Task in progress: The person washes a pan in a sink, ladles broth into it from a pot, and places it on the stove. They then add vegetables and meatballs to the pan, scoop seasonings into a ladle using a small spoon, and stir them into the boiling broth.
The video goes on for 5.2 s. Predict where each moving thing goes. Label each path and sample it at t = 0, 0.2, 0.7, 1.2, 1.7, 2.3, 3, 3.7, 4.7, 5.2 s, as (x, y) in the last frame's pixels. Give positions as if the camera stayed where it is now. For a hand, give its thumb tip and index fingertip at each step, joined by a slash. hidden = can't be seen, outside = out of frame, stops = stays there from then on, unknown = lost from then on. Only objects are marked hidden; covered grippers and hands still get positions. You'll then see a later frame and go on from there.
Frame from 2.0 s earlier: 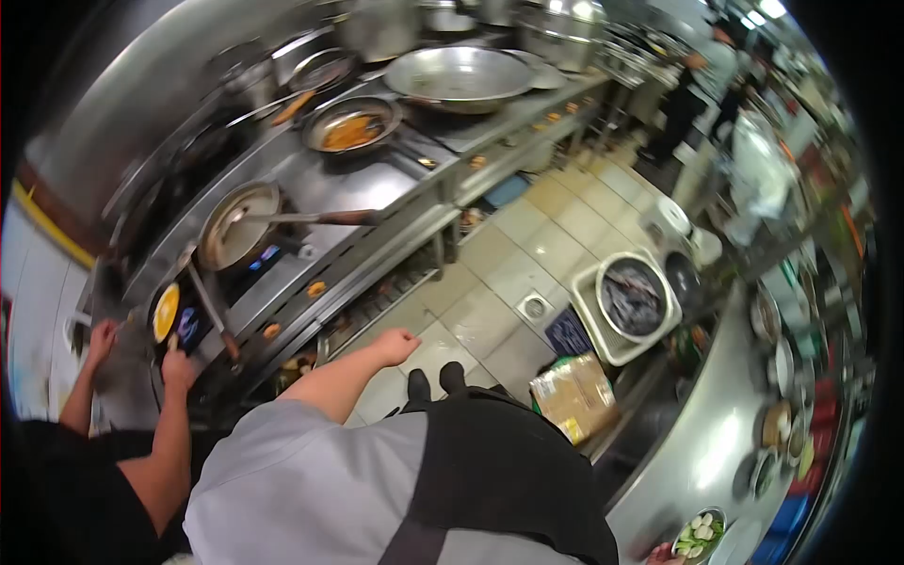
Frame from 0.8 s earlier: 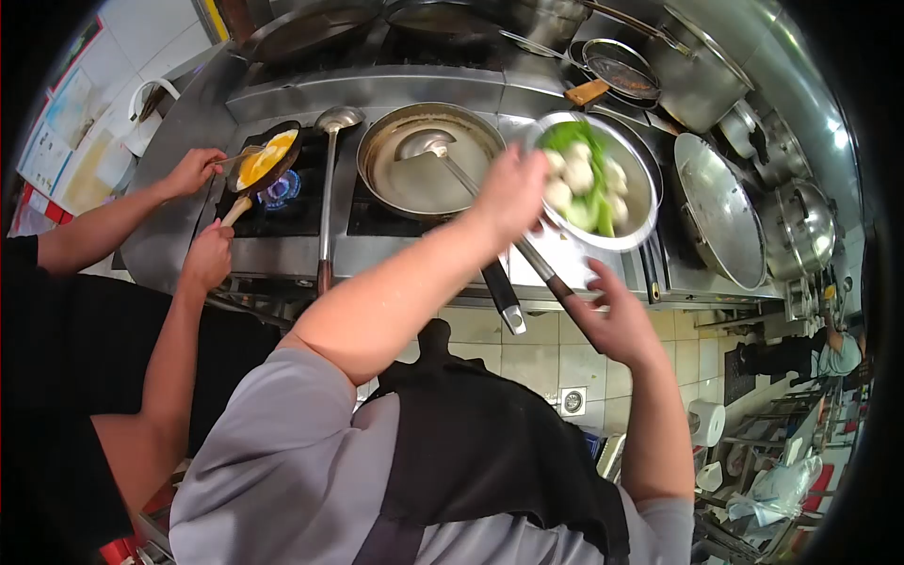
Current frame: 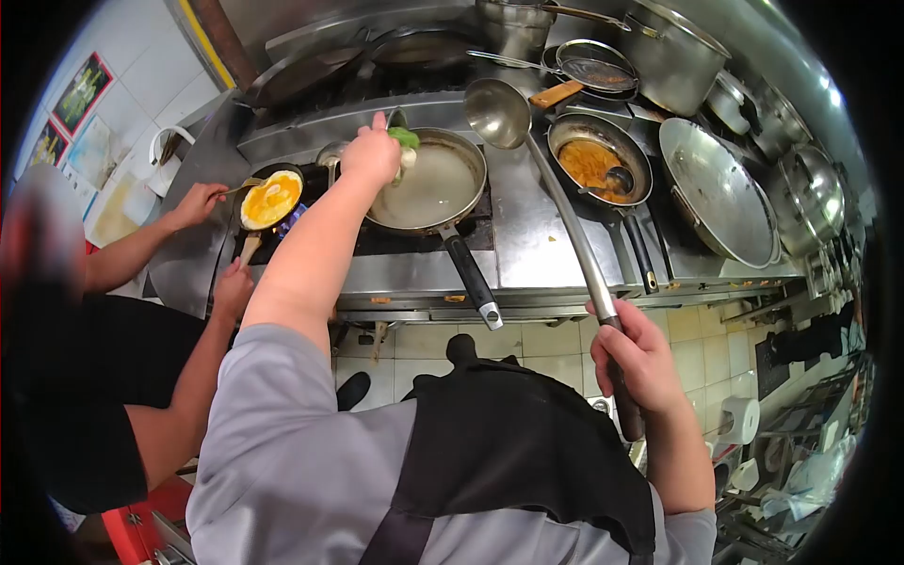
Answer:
small steel bowl: (394, 141) (404, 140) (394, 119) (392, 135) (375, 339) (385, 382) (409, 494) outside outside outside
long steel ladle with dark handle: (568, 226) (578, 230) (569, 241) (536, 248) (499, 223) (539, 194) (545, 242) (391, 452) (324, 513) (273, 555)
leafy greens and white meatballs: (405, 148) (420, 178) (425, 185) (425, 185) (425, 185) (425, 185) (425, 185) (425, 185) hidden hidden
left hand: (388, 140)/(377, 117) (395, 138)/(399, 106) (366, 127)/(362, 108) (351, 163)/(360, 154) (343, 365)/(345, 347) (353, 392)/(358, 387) (407, 543)/(405, 540) outside unknown
right hand: (604, 331)/(591, 312) (616, 346)/(603, 324) (615, 366)/(600, 343) (580, 335)/(573, 329) (531, 281)/(532, 274) (560, 297)/(563, 295) (639, 336)/(637, 331) (412, 474)/(417, 468) (323, 521)/(327, 516) (257, 564)/outside

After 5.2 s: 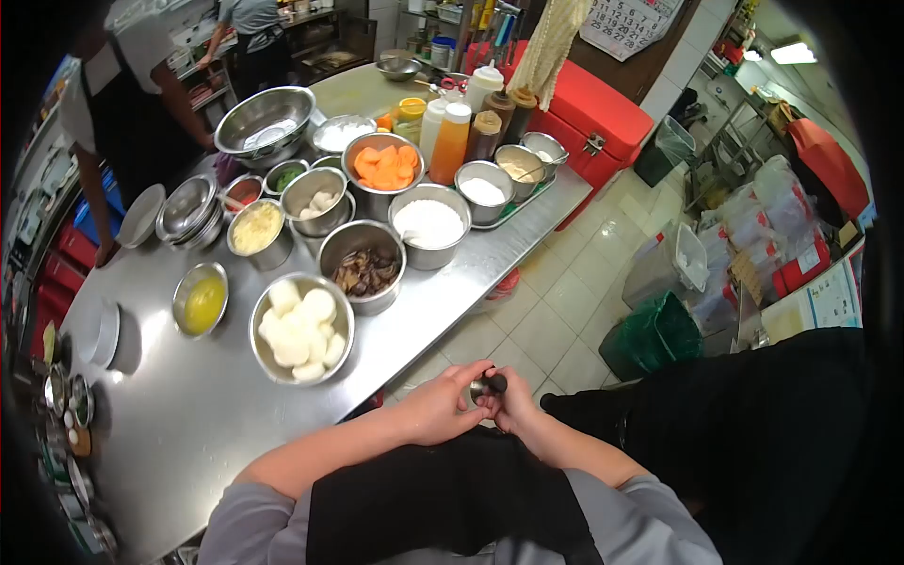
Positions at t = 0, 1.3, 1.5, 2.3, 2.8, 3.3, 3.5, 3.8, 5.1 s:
long steel ladle with dark handle: (487, 386) (609, 202) (604, 191) (591, 130) (584, 181) (563, 186) (552, 182) (536, 179) (526, 165)
small metal spoon: (528, 171) (528, 171) (528, 171) (522, 171) (550, 150) (505, 185) (501, 170) (498, 184) (498, 178)
left hand: (482, 411)/(488, 365) (600, 219)/(587, 196) (606, 215)/(599, 209) (587, 120)/(583, 119) (606, 130)/(582, 126) (576, 150)/(546, 143) (568, 142)/(534, 138) (549, 133)/(516, 124) (533, 117)/(499, 114)
right hand: (497, 370)/(486, 374) (611, 211)/(605, 202) (611, 197)/(601, 185) (552, 154)/(541, 155) (584, 135)/(576, 132) (536, 154)/(528, 157) (532, 147)/(525, 149) (530, 153)/(524, 158) (522, 145)/(516, 151)

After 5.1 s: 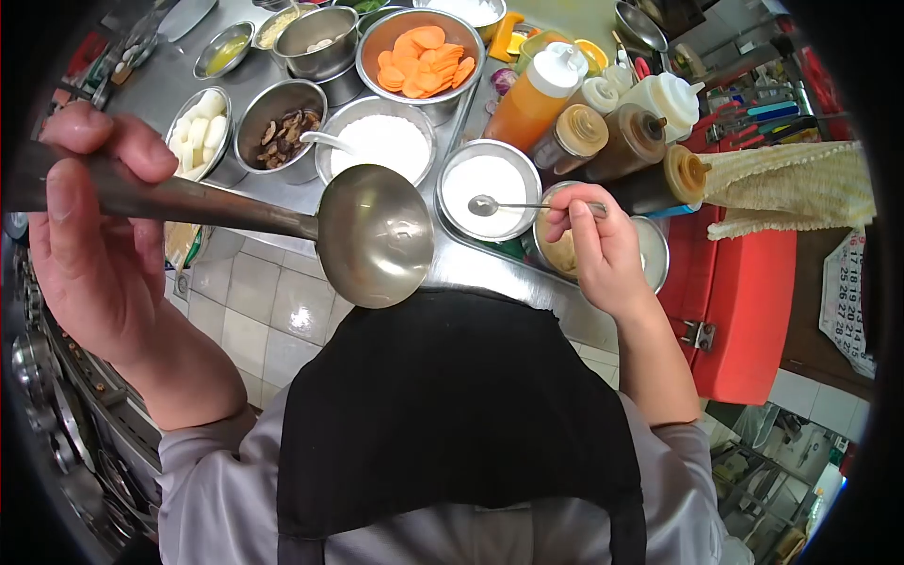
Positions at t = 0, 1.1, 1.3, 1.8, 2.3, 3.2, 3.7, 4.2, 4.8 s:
long steel ladle with dark handle: (247, 215) (234, 220) (234, 217) (226, 219) (208, 242) (220, 236) (267, 223) (345, 226) (383, 237)
small metal spoon: (525, 206) (537, 198) (517, 203) (558, 209) (562, 210) (584, 220) (629, 246) (607, 265) (608, 261)
left hand: (51, 184)/(102, 114) (49, 193)/(97, 123) (50, 194)/(96, 122) (49, 183)/(91, 119) (40, 216)/(76, 150) (76, 187)/(117, 129) (100, 166)/(149, 109) (97, 166)/(166, 87) (114, 152)/(204, 72)
right hand: (574, 207)/(558, 204) (588, 192)/(568, 193) (564, 196)/(546, 200) (621, 207)/(600, 204) (622, 211)/(602, 207) (656, 225)/(631, 218) (691, 261)/(674, 249) (640, 273)/(624, 267) (644, 269)/(626, 262)

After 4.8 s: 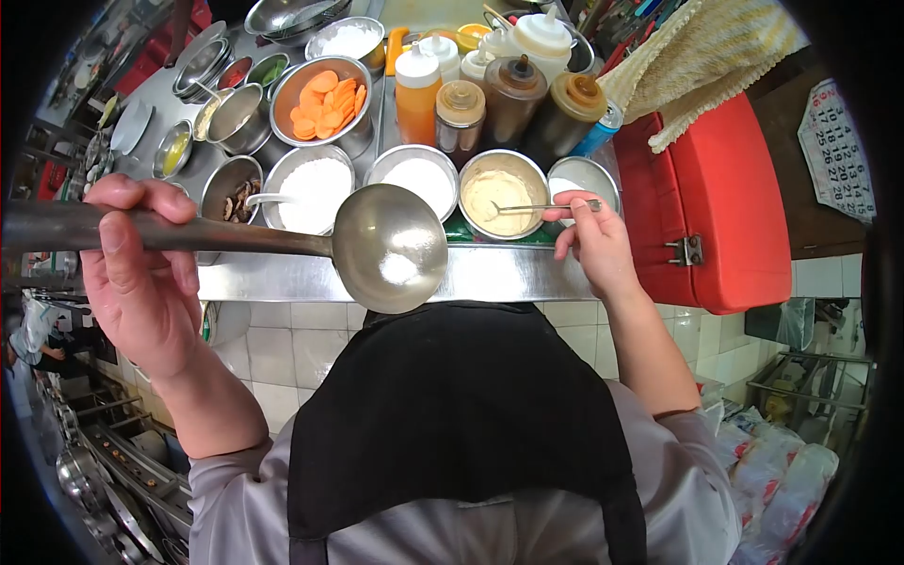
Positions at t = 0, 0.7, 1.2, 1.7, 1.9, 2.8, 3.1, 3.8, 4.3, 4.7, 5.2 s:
long steel ladle with dark handle: (261, 240) (270, 215) (302, 220) (332, 229) (344, 229) (341, 214) (343, 214) (326, 208) (290, 236) (279, 245) (259, 227)
small metal spoon: (537, 208) (527, 192) (613, 198) (620, 200) (621, 202) (622, 200) (608, 198) (610, 201) (549, 192) (536, 191) (562, 189)
left hand: (104, 230)/(136, 182) (143, 171)/(176, 140) (122, 187)/(158, 142) (123, 190)/(166, 136) (141, 187)/(186, 134) (156, 162)/(204, 122) (157, 158)/(203, 118) (185, 141)/(222, 112) (125, 199)/(159, 153) (113, 215)/(147, 169) (121, 187)/(152, 152)
right hand: (577, 201)/(558, 203) (614, 197)/(584, 186) (639, 202)/(626, 199) (659, 206)/(644, 200) (660, 206)/(645, 201) (665, 203)/(650, 200) (646, 198)/(631, 195) (682, 198)/(659, 194) (591, 181)/(575, 183) (574, 181)/(556, 183) (620, 176)/(599, 176)

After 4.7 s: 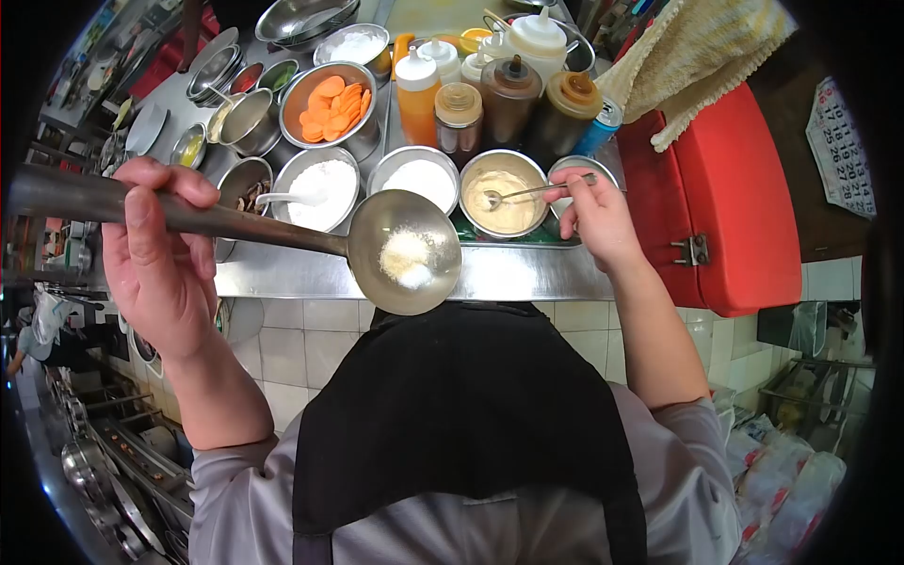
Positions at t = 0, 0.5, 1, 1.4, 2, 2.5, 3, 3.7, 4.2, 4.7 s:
long steel ladle with dark handle: (275, 233) (258, 217) (211, 224) (153, 349) (152, 412) (165, 417) (146, 422) (137, 455) (145, 518) (199, 557)
small metal spoon: (534, 189) (557, 185) (528, 174) (511, 208) (511, 208) hidden hidden hidden hidden hidden
left hand: (129, 202)/(160, 164) (136, 180)/(165, 150) (105, 197)/(134, 166) (49, 358)/(50, 329) (124, 420)/(127, 417) (154, 419)/(158, 420) (142, 412)/(148, 411) (146, 446)/(137, 451) (244, 475)/(253, 475) (265, 477)/(275, 477)
right hand: (572, 178)/(555, 181) (615, 172)/(595, 173) (609, 165)/(587, 162) (660, 176)/(658, 156) (515, 145)/(479, 131) (105, 308)/(130, 277) (73, 379)/(86, 378) (117, 448)/(124, 447) (107, 485)/(118, 487) (180, 524)/(184, 538)

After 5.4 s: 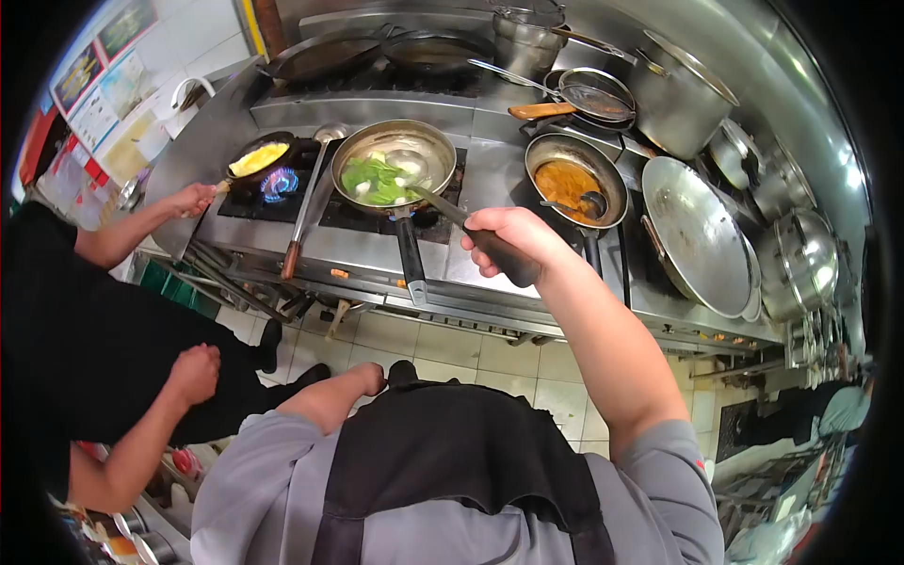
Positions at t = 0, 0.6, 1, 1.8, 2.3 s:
long steel ladle with dark handle: (449, 212) (463, 178) (432, 186) (464, 166) (443, 187)
left hand: (386, 383)/(377, 383) (398, 364)/(388, 365) (410, 343)/(402, 345) (402, 352)/(393, 352) (404, 350)/(396, 352)
right hand: (471, 227)/(468, 233) (499, 231)/(494, 194) (474, 218)/(467, 217) (509, 224)/(506, 191) (487, 210)/(479, 206)

